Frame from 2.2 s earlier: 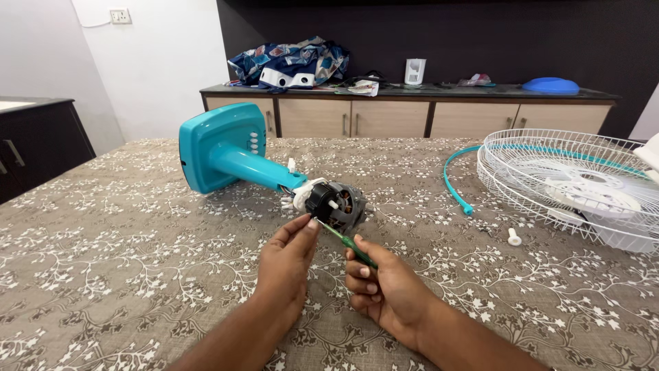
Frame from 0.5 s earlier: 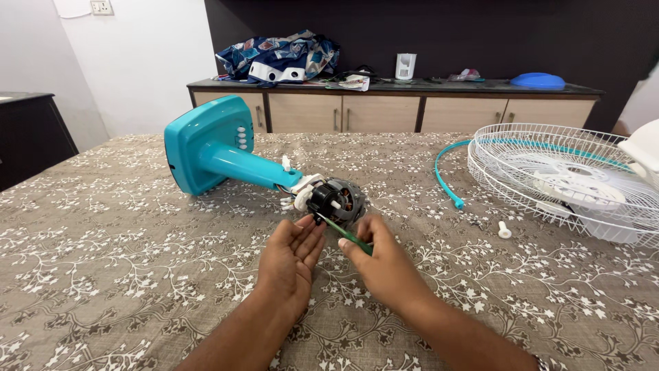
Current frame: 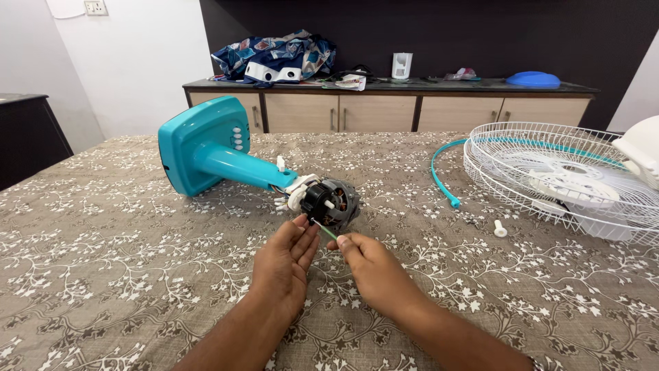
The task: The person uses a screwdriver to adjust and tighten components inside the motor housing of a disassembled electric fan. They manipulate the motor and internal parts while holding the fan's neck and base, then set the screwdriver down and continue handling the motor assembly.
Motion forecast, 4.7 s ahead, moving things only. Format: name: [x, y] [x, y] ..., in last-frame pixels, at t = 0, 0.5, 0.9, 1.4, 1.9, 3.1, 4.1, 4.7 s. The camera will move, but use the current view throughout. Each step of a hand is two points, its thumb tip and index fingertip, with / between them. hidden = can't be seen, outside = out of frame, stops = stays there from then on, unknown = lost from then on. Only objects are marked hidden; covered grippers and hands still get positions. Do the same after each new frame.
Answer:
right hand: [344, 238]/[330, 249] [332, 251]/[334, 247] [330, 242]/[331, 255] [340, 242]/[324, 253] [349, 237]/[329, 252] [334, 244]/[334, 249] [334, 238]/[336, 241] [338, 238]/[332, 232]

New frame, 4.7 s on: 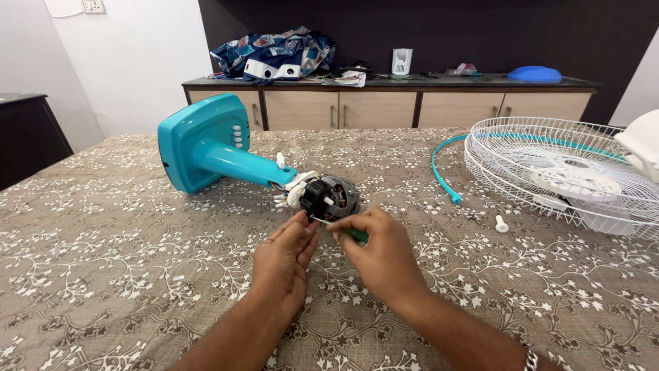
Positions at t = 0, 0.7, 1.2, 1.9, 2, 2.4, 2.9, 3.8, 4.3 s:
green-handled screwdriver: [344, 231] [333, 233] [331, 230] [342, 231] [342, 234] [348, 217] [339, 215] stops
left hand: [304, 224]/[307, 214] [301, 226]/[305, 216] [305, 225]/[308, 215] [304, 225]/[308, 215] [302, 219]/[308, 216] [305, 228]/[296, 216] [293, 223]/[305, 207] stops
right hand: [337, 234]/[331, 228] [340, 232]/[329, 252] [332, 227]/[320, 241] [335, 236]/[332, 224] [334, 237]/[334, 230] [336, 225]/[334, 223] [313, 227]/[323, 225] [320, 222]/[326, 228] [320, 223]/[328, 239]

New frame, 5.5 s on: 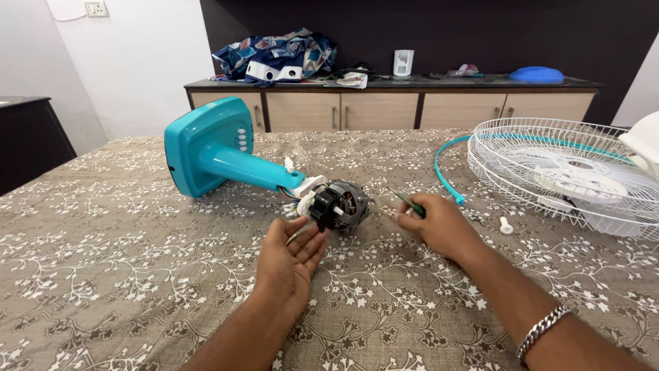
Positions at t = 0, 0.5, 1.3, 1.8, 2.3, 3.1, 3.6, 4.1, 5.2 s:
green-handled screwdriver: [410, 203] [452, 200] [454, 183] [382, 224] [359, 242] [348, 231] stops
left hand: [289, 222]/[306, 220] [290, 222]/[304, 225] [305, 219]/[314, 224] [315, 202]/[322, 222] [323, 220]/[325, 226] [323, 218]/[319, 227] [322, 219]/[314, 227] [310, 226]/[279, 244] [324, 226]/[314, 210]
right hand: [396, 218]/[400, 220] [435, 212]/[437, 213] [451, 195]/[448, 188] [383, 211]/[370, 220] [360, 233]/[349, 246] [359, 233]/[346, 242] [360, 231]/[346, 239] [359, 233]/[346, 246] [357, 233]/[342, 243]

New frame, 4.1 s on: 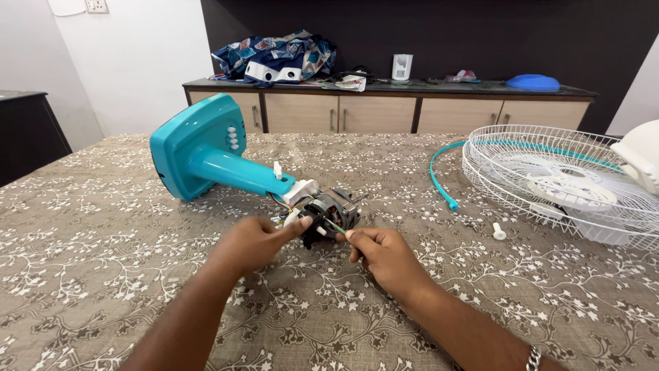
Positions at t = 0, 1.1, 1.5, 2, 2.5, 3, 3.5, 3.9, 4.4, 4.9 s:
left hand: [304, 228]/[273, 246] [319, 229]/[309, 212] [335, 241]/[310, 215] [327, 248]/[312, 211] [321, 244]/[313, 219] [319, 244]/[313, 216] [320, 244]/[313, 215] [322, 244]/[313, 216] [324, 245]/[313, 216] [328, 242]/[314, 217]
right hand: [353, 236]/[341, 249] [352, 236]/[337, 246] [353, 231]/[335, 250] [345, 234]/[340, 237] [337, 240]/[341, 248] [344, 239]/[340, 247] [338, 242]/[333, 249] [341, 234]/[342, 242] stops

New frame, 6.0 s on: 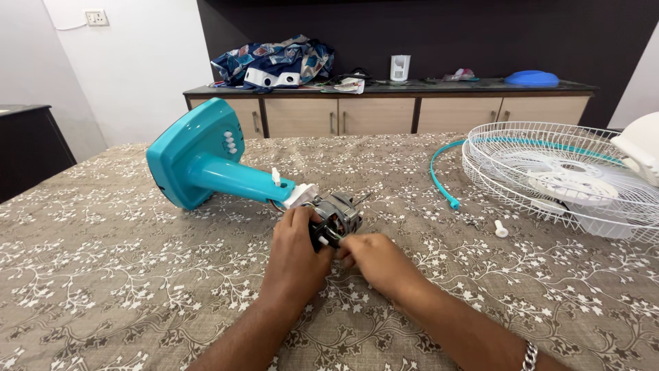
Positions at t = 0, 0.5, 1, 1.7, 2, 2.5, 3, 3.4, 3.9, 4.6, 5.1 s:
right hand: [347, 244]/[343, 260] [342, 243]/[342, 255] [341, 240]/[340, 243] [338, 237]/[332, 255] [339, 244]/[337, 240] [333, 242]/[332, 232] [344, 235]/[342, 247] [340, 242]/[335, 247] stops

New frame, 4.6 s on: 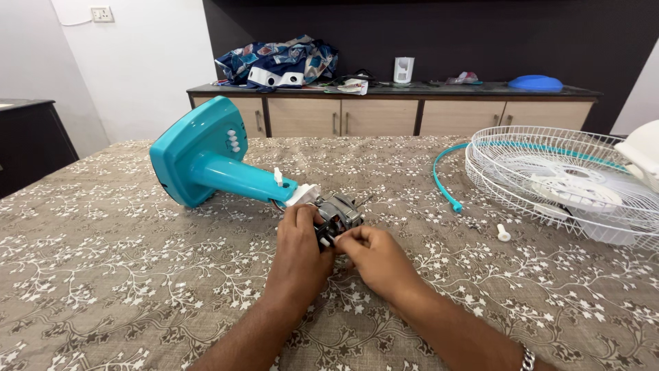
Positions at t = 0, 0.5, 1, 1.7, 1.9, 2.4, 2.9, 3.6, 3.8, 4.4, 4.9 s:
left hand: [333, 250]/[316, 219] [330, 246]/[315, 218] [330, 247]/[316, 219] [331, 244]/[316, 218] [330, 249]/[316, 219] [331, 244]/[316, 218] [326, 246]/[310, 220] [315, 243]/[306, 213] [315, 247]/[305, 211] [316, 243]/[313, 213] [314, 245]/[315, 212]

